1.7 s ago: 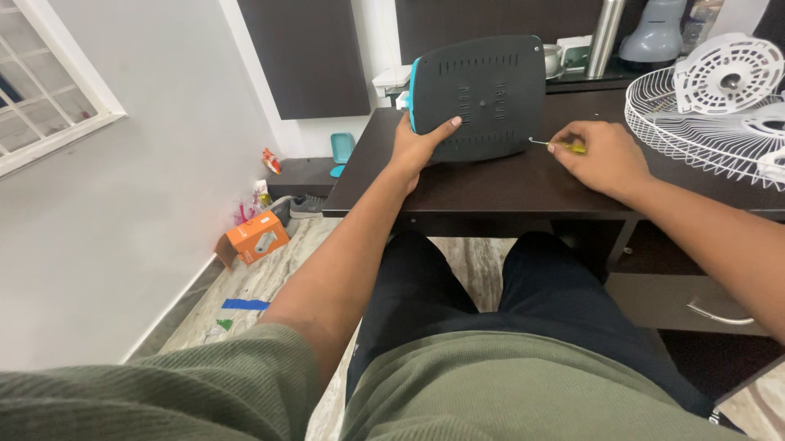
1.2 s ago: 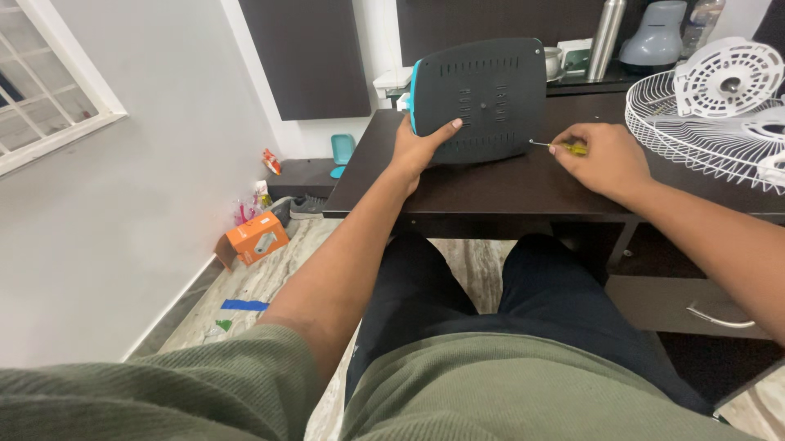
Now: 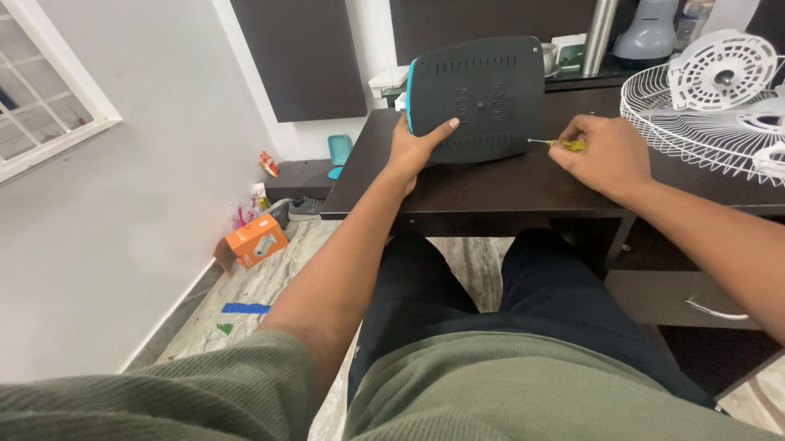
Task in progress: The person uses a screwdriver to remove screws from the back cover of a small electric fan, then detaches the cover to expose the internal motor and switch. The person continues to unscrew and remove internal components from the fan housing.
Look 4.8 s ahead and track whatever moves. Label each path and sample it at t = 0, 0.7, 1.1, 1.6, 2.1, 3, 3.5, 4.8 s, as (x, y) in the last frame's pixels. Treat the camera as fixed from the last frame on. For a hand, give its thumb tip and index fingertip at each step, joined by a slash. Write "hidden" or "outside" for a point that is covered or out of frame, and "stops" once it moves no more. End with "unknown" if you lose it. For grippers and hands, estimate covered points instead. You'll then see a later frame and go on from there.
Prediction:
yellow-handled screwdriver: (562, 143) (563, 146) (556, 146) (542, 151) (557, 151) stops
right hand: (554, 148)/(567, 142) (551, 146)/(567, 143) (546, 153)/(550, 145) (563, 161)/(541, 155) (546, 153)/(558, 152) (548, 152)/(555, 149) (549, 147)/(555, 138) (550, 155)/(547, 145)

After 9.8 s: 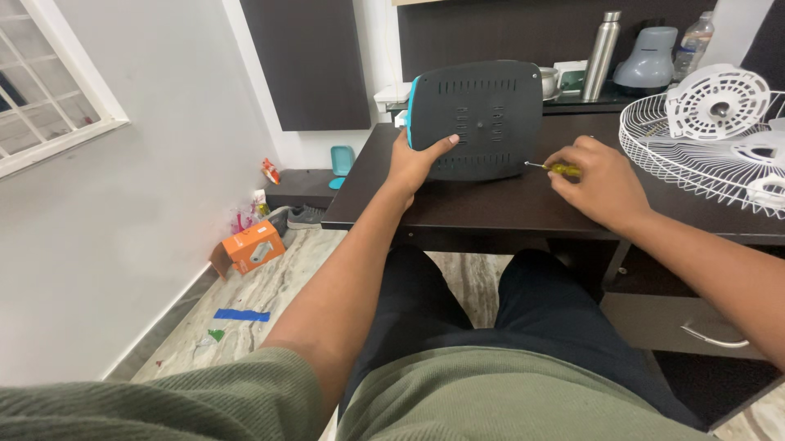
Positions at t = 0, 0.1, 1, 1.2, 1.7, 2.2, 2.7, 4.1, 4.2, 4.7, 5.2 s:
black and teal fan base: (476, 121) (475, 121) (475, 121) (477, 122) (475, 121) (476, 121) (475, 121) (476, 120) (477, 120) (485, 122) (497, 124)

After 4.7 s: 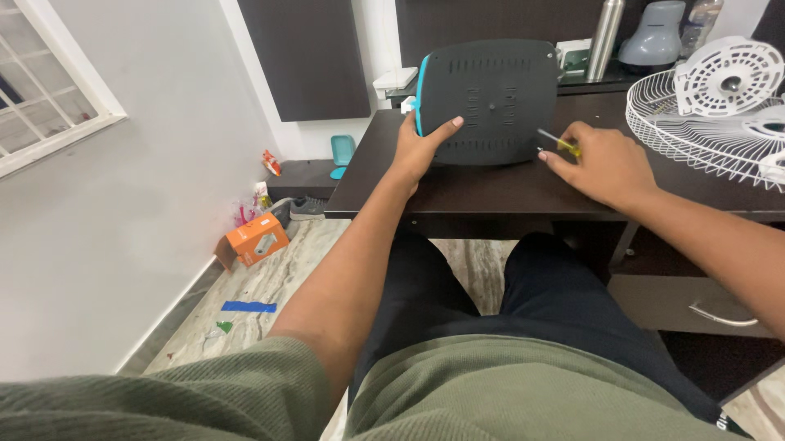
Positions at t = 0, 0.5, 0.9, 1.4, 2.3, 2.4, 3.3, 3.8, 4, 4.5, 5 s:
black and teal fan base: (488, 103) (500, 105) (495, 103) (462, 103) (461, 107) (460, 107) (461, 109) (483, 102) (481, 99) (470, 98) (472, 98)
yellow-handled screwdriver: (562, 142) (559, 145) (596, 118) (631, 117) (602, 116) (602, 119) (607, 69) (541, 144) (557, 130) (546, 142) (541, 151)
small silver screw: (540, 149) hidden hidden hidden hidden hidden (607, 148) (607, 148) hidden hidden hidden
left hand: (459, 122)/(436, 111) (463, 125)/(444, 109) (455, 115)/(433, 108) (410, 92)/(388, 96) (407, 97)/(388, 101) (407, 98)/(388, 102) (407, 95)/(389, 98) (468, 108)/(424, 88) (473, 138)/(459, 124) (459, 128)/(446, 119) (463, 130)/(447, 118)
right hand: (544, 159)/(569, 149) (549, 159)/(566, 153) (583, 141)/(594, 136) (605, 135)/(606, 130) (608, 138)/(608, 131) (606, 141)/(606, 135) (587, 91)/(583, 85) (533, 159)/(543, 140) (543, 137)/(549, 128) (551, 148)/(548, 141) (547, 154)/(540, 149)

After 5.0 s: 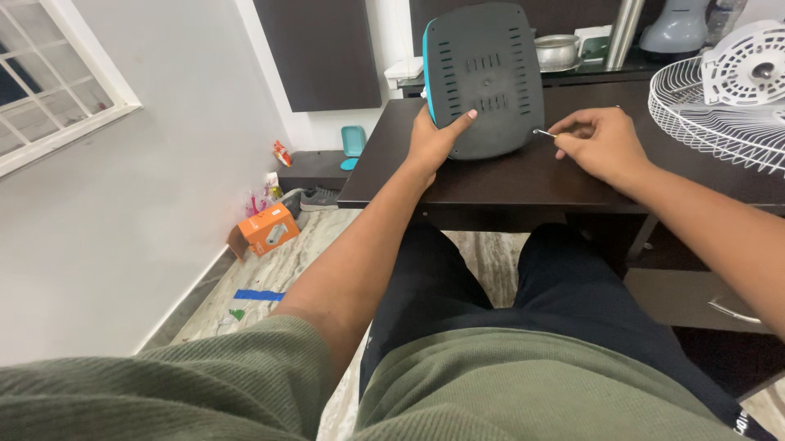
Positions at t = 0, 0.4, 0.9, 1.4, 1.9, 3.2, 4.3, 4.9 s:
yellow-handled screwdriver: (554, 136) (557, 122) (566, 130) (567, 126) (562, 130) (558, 135) stops
right hand: (561, 139)/(554, 134) (565, 126)/(568, 122) (562, 132)/(562, 126) (561, 127)/(560, 120) (555, 125)/(565, 128) (543, 142)/(550, 136) (548, 135)/(556, 136) (549, 145)/(550, 137)

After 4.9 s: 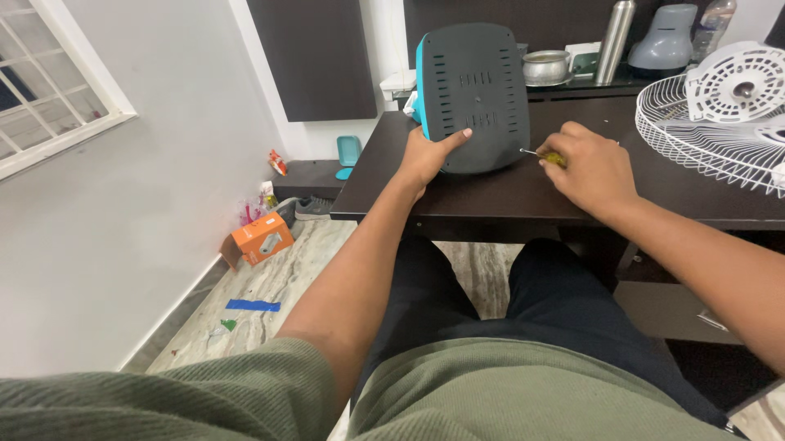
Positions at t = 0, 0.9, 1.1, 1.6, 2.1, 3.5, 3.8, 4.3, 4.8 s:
right hand: (542, 163)/(543, 156) (543, 158)/(545, 140) (541, 148)/(553, 143) (542, 157)/(546, 143) (544, 153)/(548, 136) (545, 148)/(552, 134) (547, 143)/(554, 132) (544, 154)/(547, 136) (545, 159)/(545, 143)

